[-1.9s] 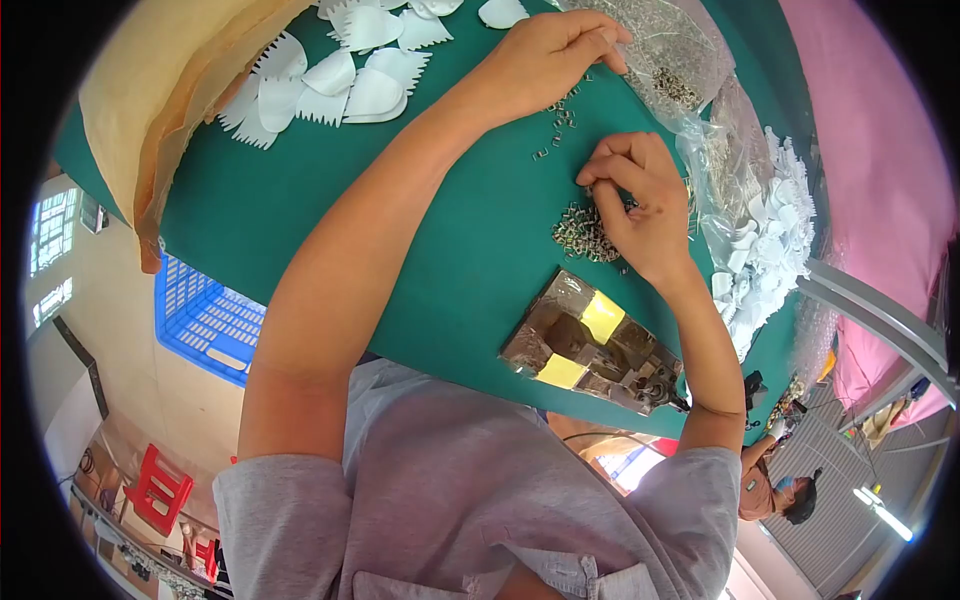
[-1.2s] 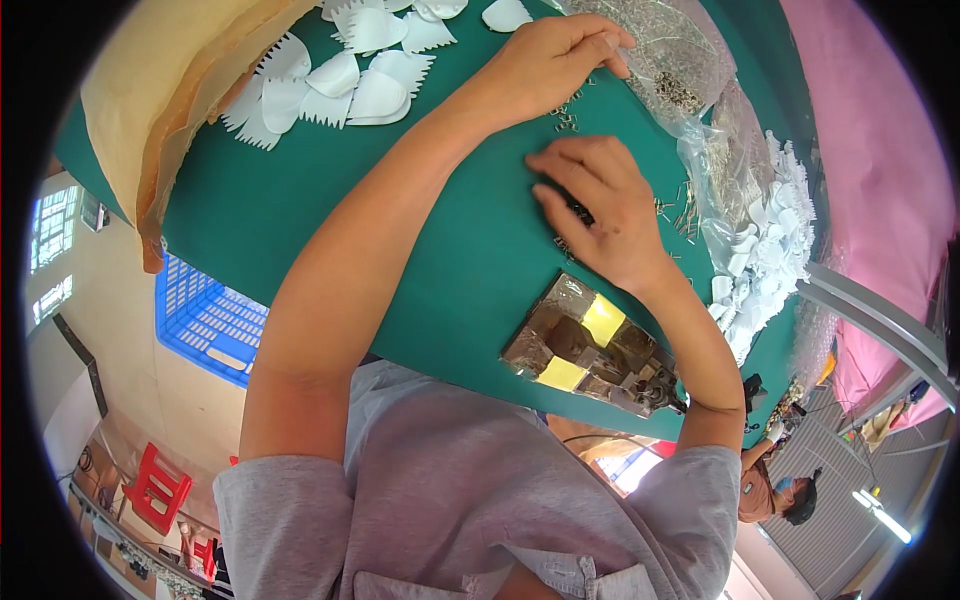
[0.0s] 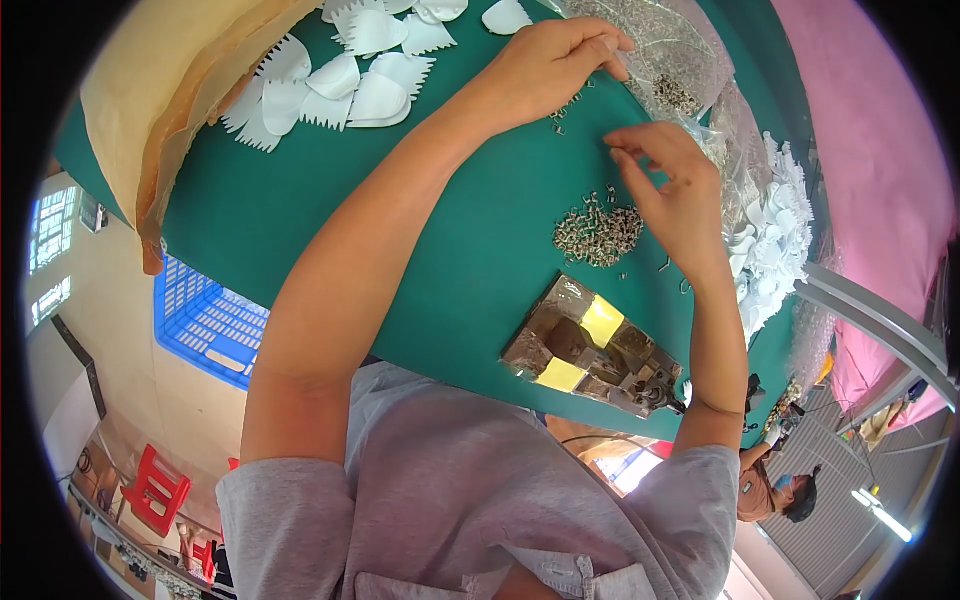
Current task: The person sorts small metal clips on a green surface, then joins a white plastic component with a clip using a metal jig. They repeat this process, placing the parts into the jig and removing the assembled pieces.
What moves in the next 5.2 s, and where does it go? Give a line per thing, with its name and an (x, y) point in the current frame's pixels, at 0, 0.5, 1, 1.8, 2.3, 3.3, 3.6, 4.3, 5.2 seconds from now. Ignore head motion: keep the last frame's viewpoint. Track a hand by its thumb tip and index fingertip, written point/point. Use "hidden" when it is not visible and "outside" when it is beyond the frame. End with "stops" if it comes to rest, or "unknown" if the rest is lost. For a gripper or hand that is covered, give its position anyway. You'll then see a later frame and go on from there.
left hand: (608, 46)/(624, 51) (608, 44)/(625, 49) (609, 43)/(626, 50) (606, 38)/(627, 40) (606, 42)/(623, 48) (596, 31)/(614, 45) (592, 27)/(609, 42) unknown
right hand: (622, 156)/(616, 145) (561, 139)/(566, 117) (561, 153)/(568, 133) (610, 138)/(588, 120) (594, 165)/(568, 145) (610, 138)/(592, 104) (602, 143)/(584, 110) (583, 161)/(593, 137) (603, 130)/(599, 109)

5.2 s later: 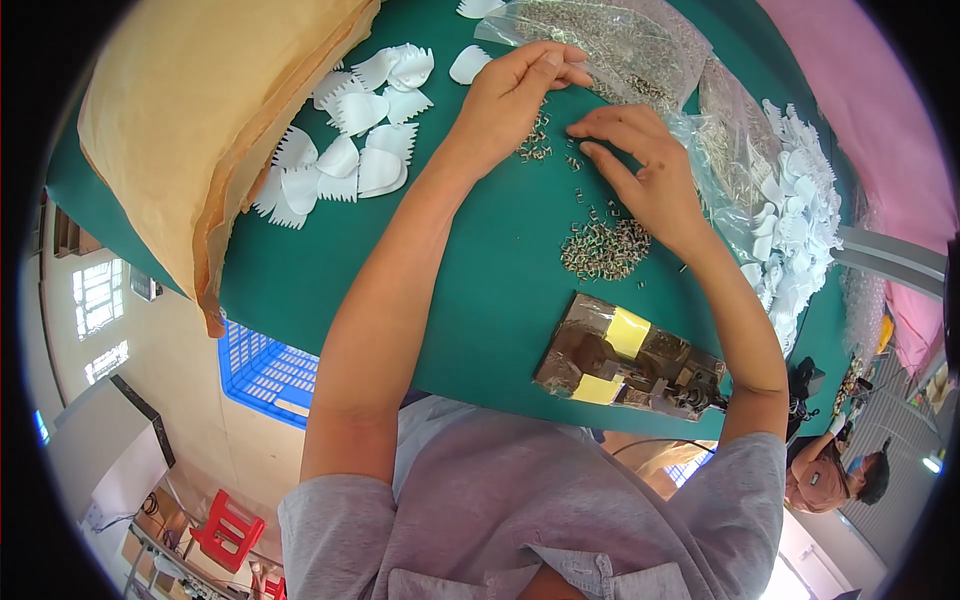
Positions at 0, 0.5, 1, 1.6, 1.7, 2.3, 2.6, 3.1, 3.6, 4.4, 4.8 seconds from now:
small metal clip: hidden hidden hidden hidden (546, 153) (550, 167) (563, 194) hidden hidden hidden hidden
right hand: (593, 147)/(582, 128) (590, 163)/(582, 146) (592, 170)/(586, 154) (589, 171)/(577, 154) (578, 162)/(563, 147) (564, 178)/(556, 160) (579, 194)/(575, 180) (563, 173)/(553, 157) (572, 171)/(560, 156) (590, 202)/(592, 189) (551, 169)/(545, 150)

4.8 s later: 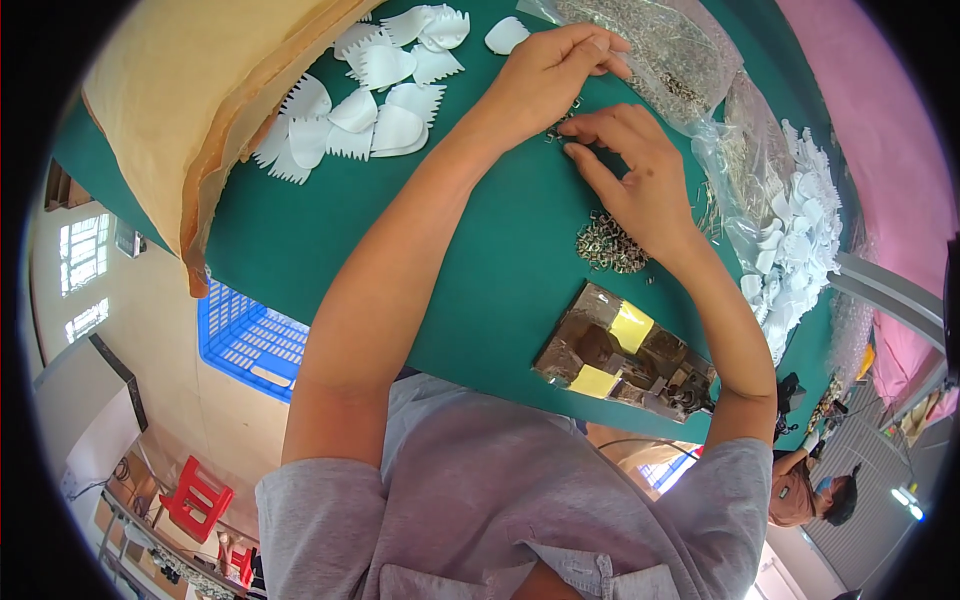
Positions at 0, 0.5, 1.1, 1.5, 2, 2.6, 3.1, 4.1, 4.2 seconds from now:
small metal clip: (559, 136) (610, 210) hidden hidden hidden hidden hidden hidden hidden
right hand: (575, 153)/(571, 133) (619, 215)/(621, 202) (603, 146)/(583, 126) (592, 151)/(589, 132) (620, 170)/(618, 149) (577, 150)/(577, 130) (580, 156)/(576, 131) (573, 155)/(571, 139) (565, 148)/(564, 132)

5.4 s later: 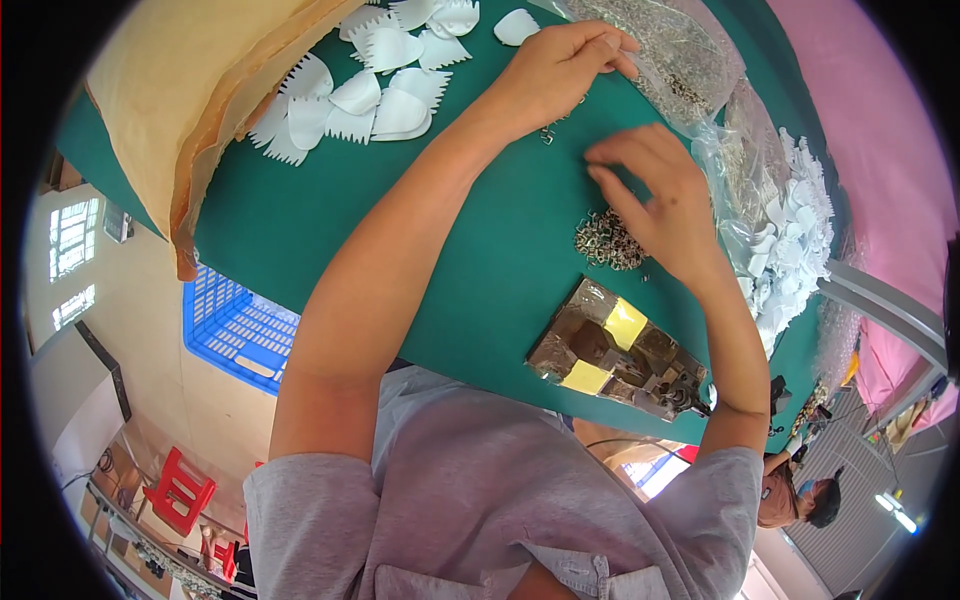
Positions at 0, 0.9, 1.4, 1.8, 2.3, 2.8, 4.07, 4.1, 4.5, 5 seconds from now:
right hand: (600, 174)/(601, 160) (569, 147)/(570, 141) (590, 159)/(577, 145) (621, 141)/(606, 124) (627, 132)/(615, 118) (611, 147)/(607, 128) (623, 151)/(610, 131) (621, 153)/(609, 132) (608, 166)/(599, 151) (593, 132)/(588, 108)

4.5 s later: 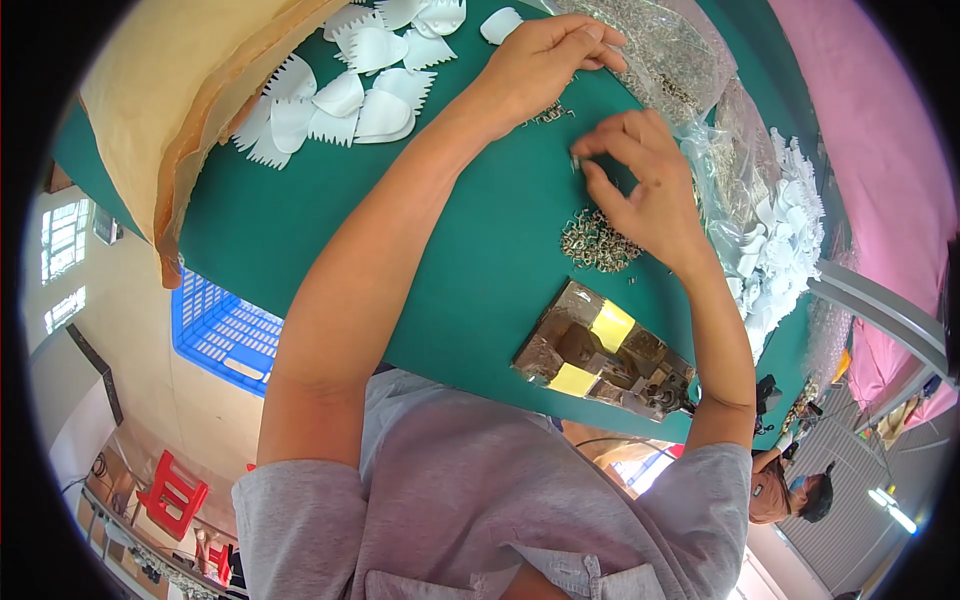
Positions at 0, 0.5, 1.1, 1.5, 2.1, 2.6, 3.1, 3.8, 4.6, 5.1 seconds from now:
left hand: (596, 32)/(622, 45) (595, 32)/(620, 45) (594, 31)/(619, 39) (581, 17)/(611, 18) (580, 17)/(611, 22) outside/(599, 0) (563, 2)/(594, 9) stops
right hand: (595, 166)/(586, 151) (579, 132)/(575, 108) (605, 151)/(603, 134) (596, 96)/(581, 77) (601, 144)/(607, 127) (575, 100)/(560, 80) (619, 157)/(612, 140) (611, 118)/(592, 105) (591, 135)/(584, 118) (582, 154)/(578, 136)

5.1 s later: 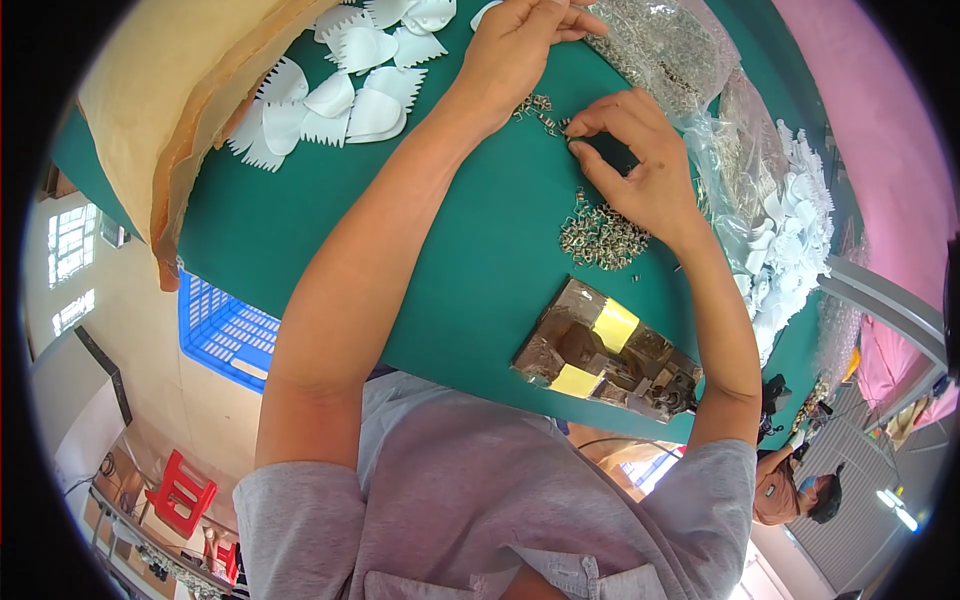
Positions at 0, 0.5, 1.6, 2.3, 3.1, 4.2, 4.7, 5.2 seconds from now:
small metal clip: hidden hidden (549, 122) (549, 122) (549, 122) (557, 140) (592, 159) hidden
right hand: (581, 149)/(576, 130) (583, 155)/(579, 136) (587, 152)/(583, 137) (562, 147)/(572, 137) (595, 151)/(589, 135) (570, 155)/(576, 145) (600, 177)/(598, 160) (549, 141)/(528, 114)

